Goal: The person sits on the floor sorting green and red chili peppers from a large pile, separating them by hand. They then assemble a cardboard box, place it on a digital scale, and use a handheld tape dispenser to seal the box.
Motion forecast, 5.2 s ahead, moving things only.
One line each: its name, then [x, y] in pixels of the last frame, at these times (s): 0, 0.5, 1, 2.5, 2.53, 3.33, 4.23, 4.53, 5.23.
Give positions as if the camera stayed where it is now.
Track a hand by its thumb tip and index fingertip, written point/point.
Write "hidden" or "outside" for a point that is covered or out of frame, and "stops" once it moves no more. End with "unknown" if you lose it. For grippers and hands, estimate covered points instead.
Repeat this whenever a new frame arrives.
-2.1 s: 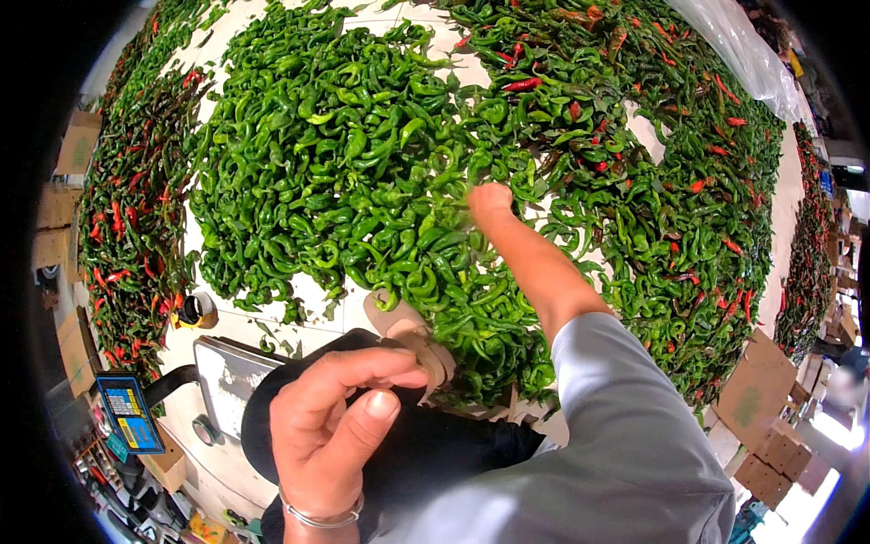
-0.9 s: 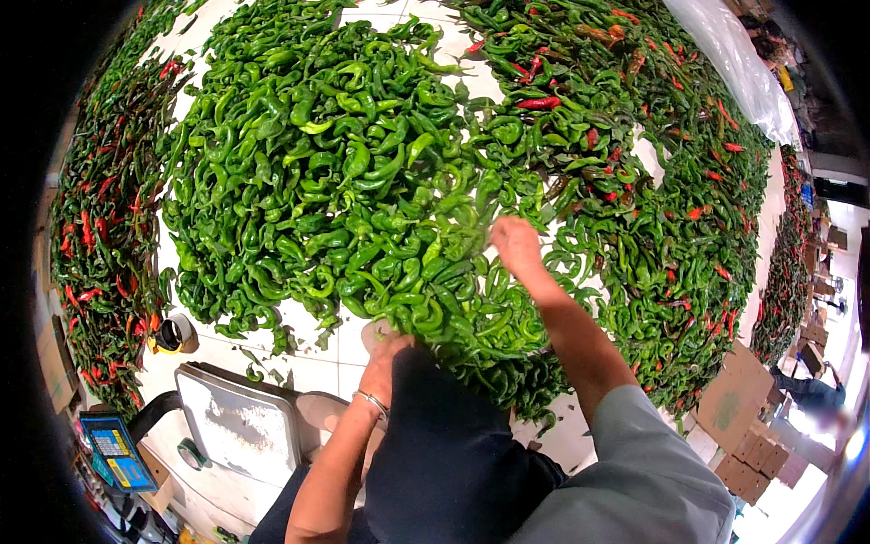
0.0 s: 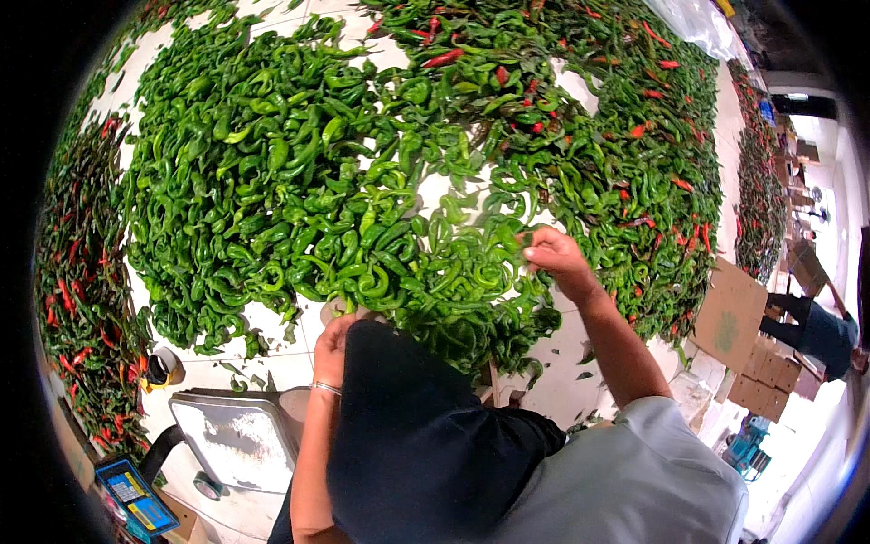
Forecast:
handful of green chili peppers: hidden hidden [402, 302] [394, 278] [390, 274] [277, 195] hidden hidden hidden
left hand: [357, 331]/[358, 319] [347, 333]/[346, 319] [345, 304]/[313, 297] [373, 293]/[335, 262] [374, 290]/[341, 260] [251, 190]/[256, 187] [249, 254]/[247, 246] [275, 200]/[239, 172] [280, 282]/[267, 260]
right hand: [527, 251]/[526, 247] [556, 361]/[553, 351] [453, 351]/[465, 294] [427, 308]/[416, 272] [421, 301]/[413, 267] [273, 233]/[281, 159] [322, 211]/[306, 179] [339, 245]/[329, 223] [276, 156]/[284, 140]

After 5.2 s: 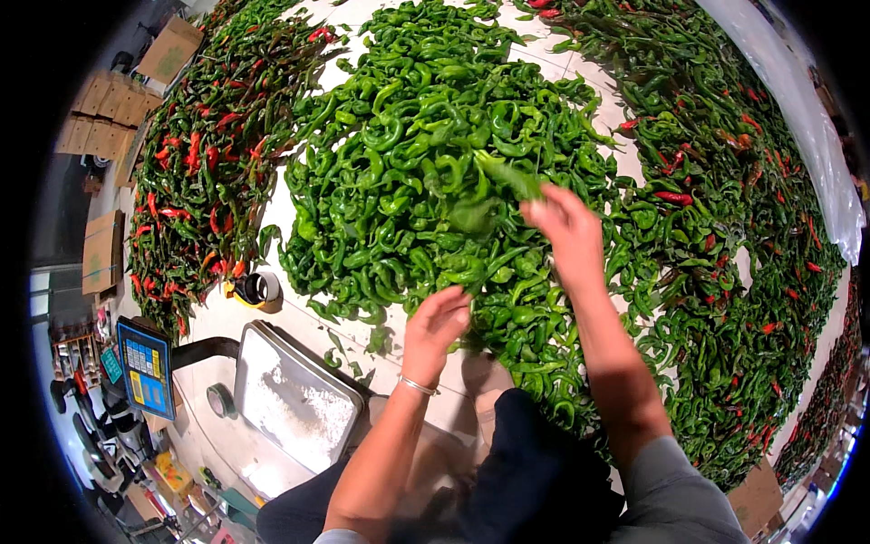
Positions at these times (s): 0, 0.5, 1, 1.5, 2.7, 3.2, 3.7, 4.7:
left hand: [463, 318]/[457, 288] [187, 247]/[209, 224] [524, 350]/[506, 315] [423, 245]/[417, 219] [479, 372]/[484, 355] [485, 360]/[491, 342] [504, 390]/[528, 346] [417, 421]/[407, 400]
right hand: [533, 210]/[536, 194] [616, 355]/[618, 342] [518, 392]/[554, 340] [612, 323]/[616, 314] [562, 309]/[563, 309] [596, 510]/[598, 500] [538, 412]/[554, 380] [524, 354]/[525, 324]

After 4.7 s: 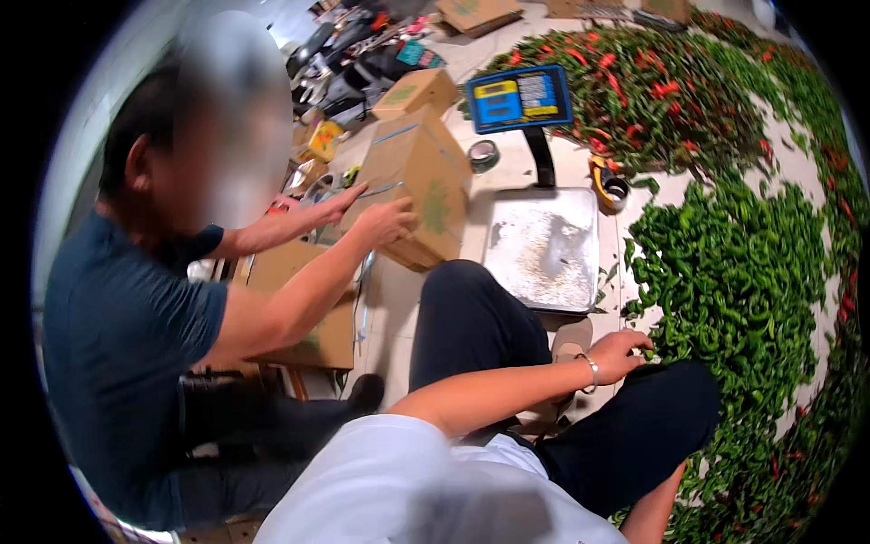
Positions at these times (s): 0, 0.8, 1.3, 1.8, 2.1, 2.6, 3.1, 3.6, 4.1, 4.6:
left hand: [639, 361]/[648, 348] [473, 328]/[478, 319] [487, 412]/[486, 414] [489, 409]/[491, 410] [490, 406]/[492, 405] [478, 398]/[481, 394] [404, 212]/[386, 195] [310, 197]/[297, 206] [279, 188]/[281, 190] [228, 202]/[233, 202]
right hand: [676, 418]/[685, 410] [745, 426]/[746, 403] [737, 373]/[744, 351] [718, 368]/[731, 347] [725, 373]/[740, 351] [717, 368]/[733, 343] [683, 352]/[707, 327] [624, 294]/[641, 273] [626, 297]/[640, 279] [665, 319]/[678, 301]

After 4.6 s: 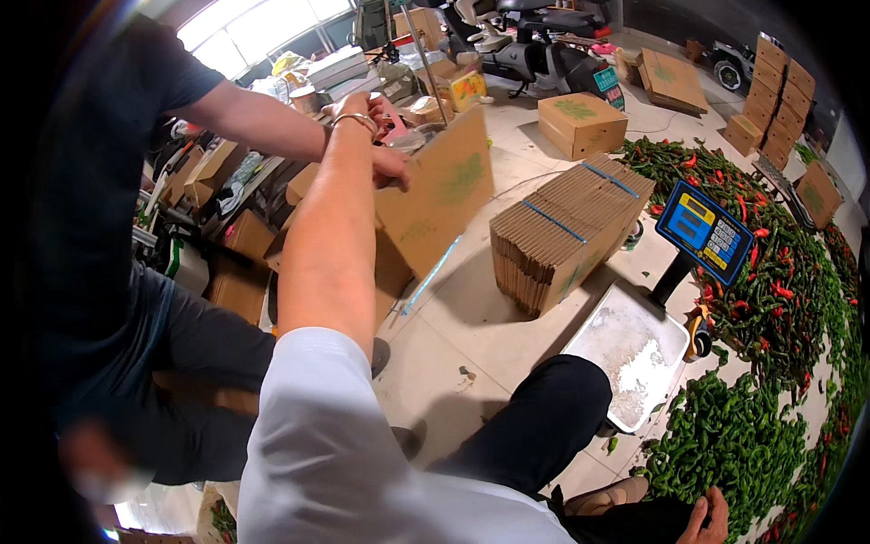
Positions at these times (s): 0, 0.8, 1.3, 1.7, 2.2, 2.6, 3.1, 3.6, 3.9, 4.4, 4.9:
strapped bundle of flattened cardboard boxes: [568, 231] [568, 231] [568, 231] [569, 230] [551, 244] [461, 264] [456, 267] [466, 265] stops
left hand: [366, 93]/[374, 98] [340, 183]/[346, 189] [543, 228]/[552, 218] [549, 230]/[555, 223] [522, 237]/[512, 229] [405, 261]/[396, 257] [417, 275]/[411, 270] [398, 267]/[396, 263] [424, 309]/[393, 281] [420, 316]/[376, 322] [486, 409]/[492, 408]
right hand: [706, 499]/[715, 488] [702, 501]/[710, 490] [698, 495]/[707, 489] [709, 523]/[714, 517] [711, 515]/[712, 511] [702, 503]/[707, 499] [692, 491]/[702, 486] [697, 510]/[706, 504] [694, 508]/[703, 503] [696, 519]/[705, 512] [697, 521]/[706, 513]

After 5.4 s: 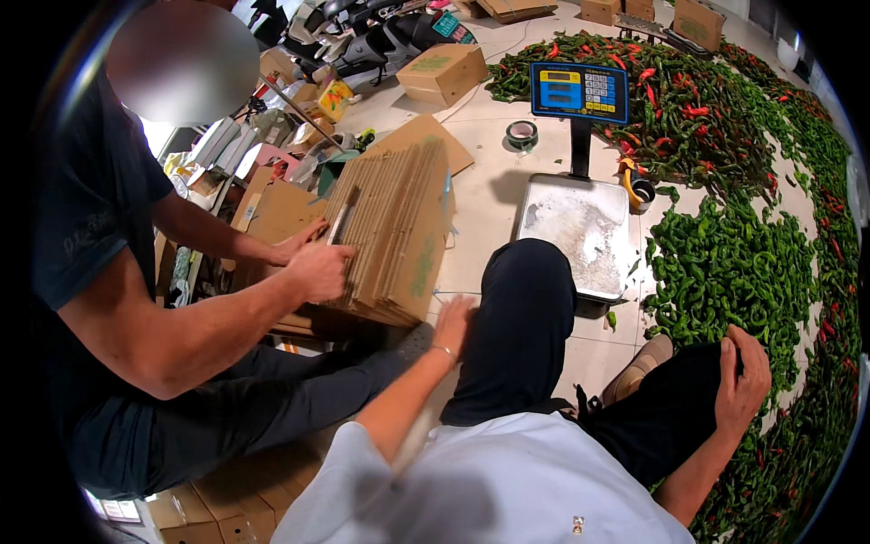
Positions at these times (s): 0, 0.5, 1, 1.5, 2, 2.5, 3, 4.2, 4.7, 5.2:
strapped bundle of flattened cardboard boxes: [386, 231] [382, 232] [322, 250] [309, 254] stops
flattened cardboard box with green print: [430, 143] [430, 143] [430, 143] [430, 143] [430, 143] [417, 138] [390, 102] [428, 180] [397, 303] [397, 303]
brown folding cardboard box: hidden hidden hidden hidden hidden hidden hidden [320, 252] [328, 243] [362, 210]
left hand: [473, 314]/[473, 302] [408, 299]/[400, 276] [386, 310]/[370, 305] [459, 260]/[454, 262] [421, 199]/[425, 210] [407, 188]/[407, 189] [365, 146]/[373, 133] [402, 219]/[402, 208] [356, 269]/[350, 265] [332, 242]/[329, 227]
right hand: [731, 342]/[736, 331] [737, 349]/[742, 339] [737, 352]/[739, 341] [754, 344]/[759, 330] [783, 361]/[789, 363] [782, 329]/[790, 340] [760, 322]/[769, 332] [466, 270]/[464, 214] [577, 281]/[576, 245] [681, 266]/[690, 236]

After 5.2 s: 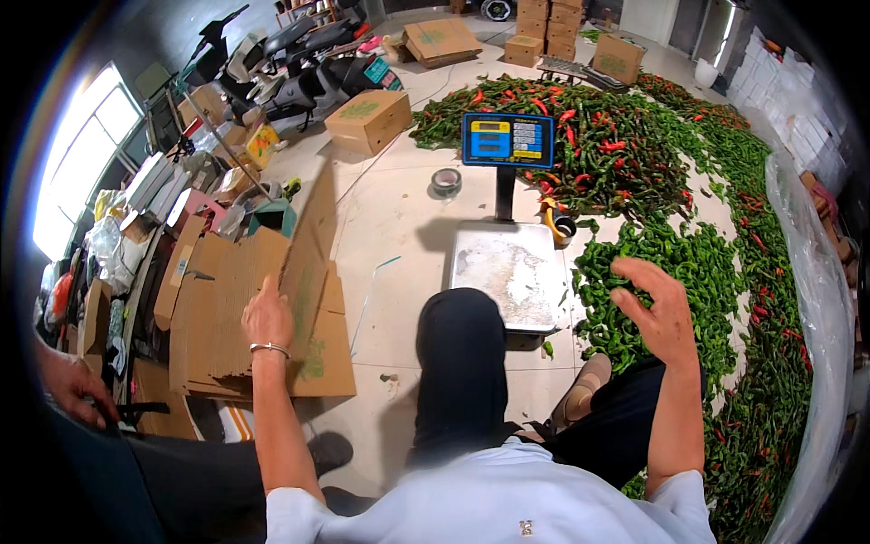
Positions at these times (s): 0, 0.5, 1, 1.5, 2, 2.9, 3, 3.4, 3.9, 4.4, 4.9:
brown folding cardboard box: [310, 265] [512, 281] [507, 287] [517, 284] [503, 286] [536, 245] [537, 259] [538, 244] [521, 248] [535, 235] [535, 232]
left hand: [279, 299]/[275, 284] [463, 242]/[468, 224] [462, 193]/[428, 178] [465, 191]/[434, 188] [452, 194]/[425, 194] [498, 222]/[490, 222] [503, 256]/[485, 250] [524, 227]/[522, 213] [494, 199]/[490, 190] [488, 217]/[487, 199] [491, 217]/[489, 199]
right hand: [619, 294]/[624, 267] [565, 354]/[560, 321] [551, 366]/[553, 333] [561, 336]/[567, 311] [571, 358]/[583, 358] [532, 295]/[542, 294] [510, 291]/[523, 297] [570, 272]/[586, 246] [531, 296]/[543, 270] [577, 228]/[581, 220] [558, 241]/[559, 218]

